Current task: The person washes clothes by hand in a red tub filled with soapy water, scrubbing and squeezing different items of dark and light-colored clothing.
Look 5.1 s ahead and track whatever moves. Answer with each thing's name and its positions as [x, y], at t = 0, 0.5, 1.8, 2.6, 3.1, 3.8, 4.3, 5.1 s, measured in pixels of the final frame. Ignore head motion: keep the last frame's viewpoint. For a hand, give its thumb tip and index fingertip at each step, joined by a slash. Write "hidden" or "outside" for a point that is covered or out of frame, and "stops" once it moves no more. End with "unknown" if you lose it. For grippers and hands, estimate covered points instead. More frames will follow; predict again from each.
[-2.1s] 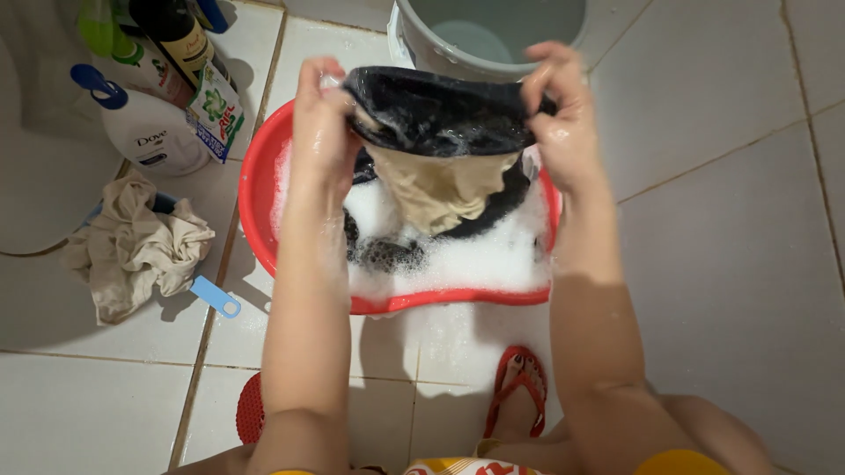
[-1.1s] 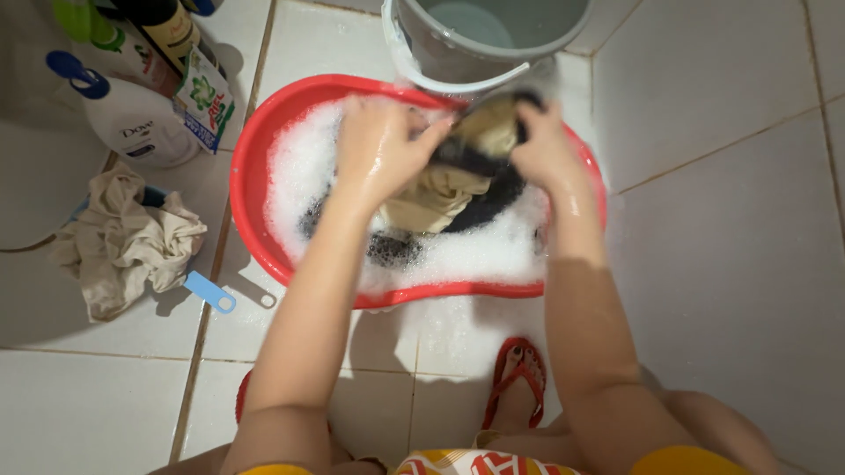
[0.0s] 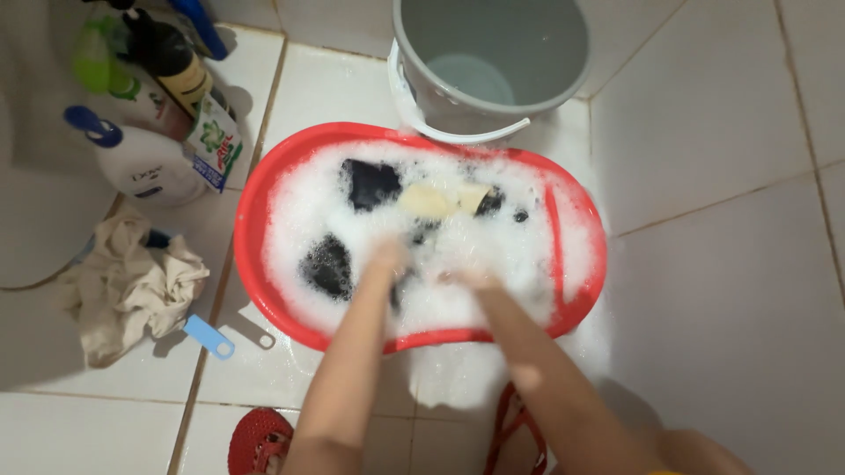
beige and black garment: [442, 206] [415, 204] [525, 204] [414, 250] [480, 209] [429, 216] [452, 224] [443, 211]
left hand: [401, 222]/[402, 198] [361, 179]/[394, 167] [407, 179]/[420, 174] [385, 246]/[365, 238] [389, 217]/[385, 206] [425, 163]/[418, 151] [430, 135]/[450, 137] [460, 142]/[439, 123]
right hand: [458, 253]/[445, 242] [461, 180]/[431, 175] [816, 42]/[768, 39] [453, 252]/[443, 209] [498, 115]/[504, 140] [448, 156]/[444, 156] [438, 186]/[442, 156] [457, 112]/[446, 117]

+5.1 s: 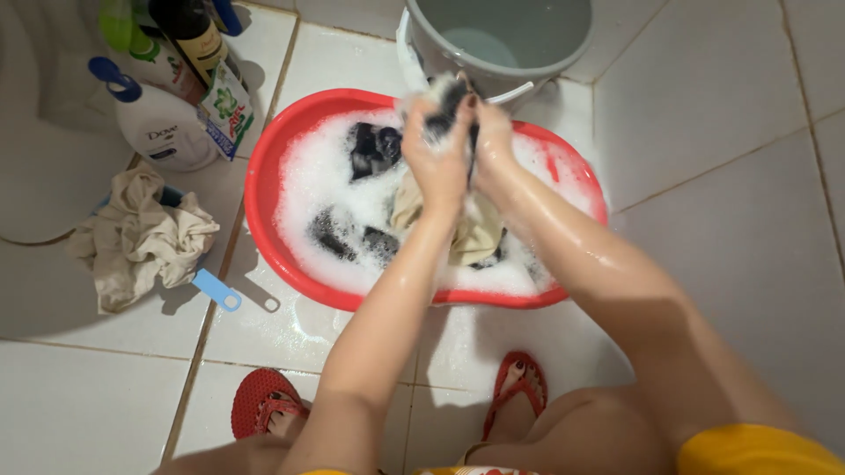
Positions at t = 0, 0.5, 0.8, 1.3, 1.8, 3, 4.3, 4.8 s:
beige and black garment: [452, 178] [455, 147] [465, 120] [429, 192] [439, 179] [433, 183] [442, 199] outside
left hand: [470, 107]/[451, 92] [414, 120]/[443, 105] [449, 200]/[467, 202] [399, 140]/[404, 131] [417, 124]/[412, 111] [385, 165]/[385, 149] [395, 191]/[405, 165] outside
right hand: [467, 84]/[456, 92] [470, 50]/[453, 55] unknown

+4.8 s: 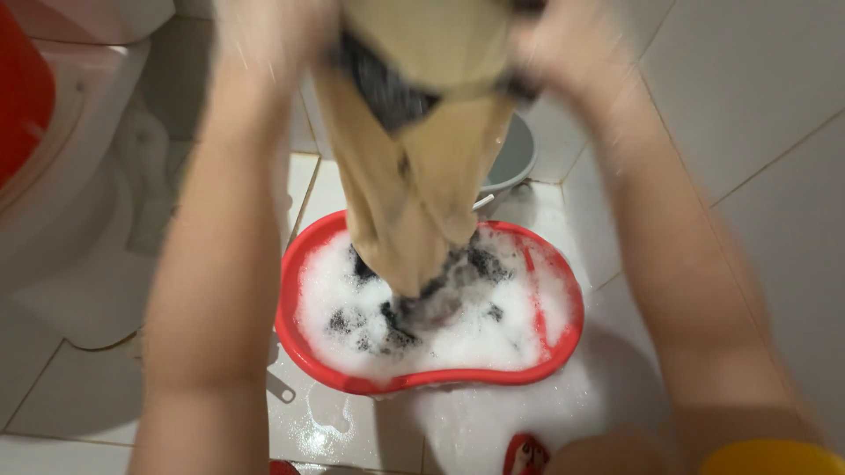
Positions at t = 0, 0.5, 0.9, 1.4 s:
beige and black garment: [416, 139] [418, 218] [429, 342] [415, 312]
right hand: [485, 87]/[499, 46] [459, 198]/[453, 141] [469, 368]/[458, 325] [442, 369]/[442, 339]

